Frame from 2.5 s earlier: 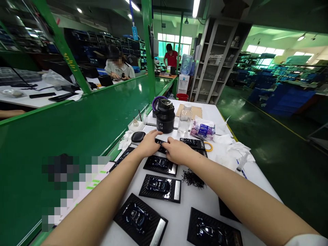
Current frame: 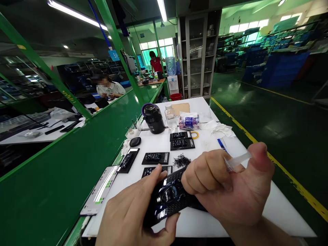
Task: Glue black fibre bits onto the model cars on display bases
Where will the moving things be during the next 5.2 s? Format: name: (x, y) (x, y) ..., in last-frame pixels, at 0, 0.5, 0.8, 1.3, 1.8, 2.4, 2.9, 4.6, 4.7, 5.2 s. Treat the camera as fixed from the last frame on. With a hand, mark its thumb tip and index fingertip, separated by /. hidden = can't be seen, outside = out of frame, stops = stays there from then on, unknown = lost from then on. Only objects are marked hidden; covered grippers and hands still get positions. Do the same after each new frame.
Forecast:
clear glue syringe: (237, 161) (226, 163) (224, 161) (219, 167) (218, 138) stops
model car on black display base: (168, 196) (169, 196) (169, 194) (168, 193) (153, 142) stops
left hand: (166, 206)/(161, 168) (167, 204)/(161, 168) (168, 203)/(163, 168) (168, 202)/(164, 167) (151, 145)/(150, 135) (174, 157)/(175, 159) (184, 153)/(184, 156) (159, 182)/(161, 184) (163, 169)/(163, 173) (181, 140)/(181, 143)
right hand: (269, 138)/(230, 185) (247, 141)/(220, 184) (244, 141)/(219, 181) (239, 156)/(210, 190) (215, 124)/(214, 133) (207, 139)/(206, 137) (193, 154)/(191, 155) (193, 162)/(189, 158) (194, 150)/(191, 146) (189, 151)/(189, 142)

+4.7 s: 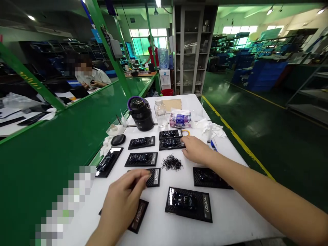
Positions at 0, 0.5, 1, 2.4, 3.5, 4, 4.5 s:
model car on black display base: (171, 143) (173, 147) (176, 149) (173, 149) (165, 140) hidden hidden
left hand: (148, 175)/(149, 179) (171, 140)/(171, 143) (173, 143)/(173, 145) (172, 145)/(168, 140) (161, 146)/(163, 130) unknown
right hand: (185, 151)/(182, 146) (180, 152)/(179, 142) (181, 154)/(175, 147) (180, 154)/(177, 149) (187, 156)/(185, 158) (182, 161)/(180, 159) (189, 160)/(188, 163)

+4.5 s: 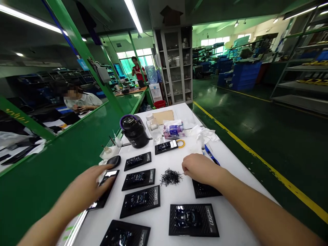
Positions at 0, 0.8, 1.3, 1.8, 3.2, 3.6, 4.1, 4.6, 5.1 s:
model car on black display base: (166, 146) (174, 156) (189, 154) (189, 154) (189, 154) (189, 154) (189, 154) (164, 163) outside
left hand: (130, 170)/(132, 161) (172, 158)/(175, 147) (192, 152)/(191, 152) (186, 146)/(189, 146) (182, 159)/(181, 163) (184, 165)/(181, 172) (145, 187)/(150, 185) unknown
right hand: (187, 171)/(187, 174) (185, 156)/(186, 161) (190, 151)/(189, 156) (193, 144)/(186, 145) (188, 160)/(188, 165) (184, 166)/(186, 171) (181, 161)/(177, 157) (182, 163)/(175, 153) outside

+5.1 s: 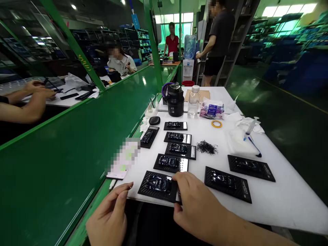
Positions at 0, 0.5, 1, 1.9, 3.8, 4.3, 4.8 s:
model car on black display base: (158, 185) (161, 184) (160, 183) (160, 183) (30, 171) hidden hidden
model car on black display base: (171, 163) (171, 163) (171, 163) (171, 163) (171, 163) (164, 169) (173, 173)
left hand: (124, 191)/(126, 187) (157, 188)/(161, 185) (157, 183)/(153, 178) (155, 180)/(149, 169) (121, 154)/(118, 142) (153, 171)/(155, 153) (197, 148)/(200, 143)
right hand: (183, 205)/(171, 186) (172, 202)/(163, 183) (170, 203)/(161, 184) (170, 203)/(161, 186) (247, 204)/(243, 189) (222, 147)/(221, 149) (222, 141)/(218, 141)

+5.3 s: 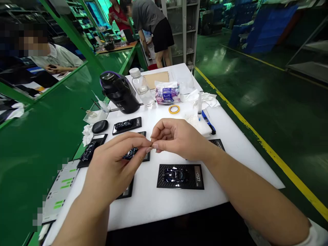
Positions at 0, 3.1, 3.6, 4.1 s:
model car on black display base: (217, 144) (197, 155) outside (60, 242)
right hand: (151, 148)/(153, 140) (215, 160)/(213, 140) (152, 220)/(153, 189) (111, 237)/(107, 212)

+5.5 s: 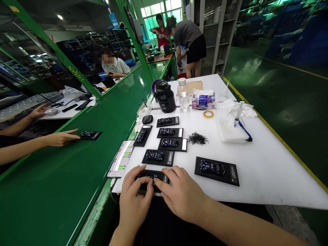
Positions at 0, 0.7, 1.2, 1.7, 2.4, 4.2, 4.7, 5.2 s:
clear glue syringe: (239, 113) (239, 113) (239, 113) (239, 113) (239, 113) (239, 109) (238, 112) (284, 69)
left hand: (149, 181)/(150, 180) (148, 177)/(142, 166) (149, 178)/(141, 166) (146, 176)/(141, 170) (149, 177)/(145, 168) unknown
right hand: (164, 190)/(155, 180) (163, 192)/(154, 180) (164, 193)/(153, 180) (165, 194)/(155, 182) (165, 194)/(155, 181) (234, 114)/(237, 102) (238, 116)/(238, 107) (316, 61)/(277, 76)

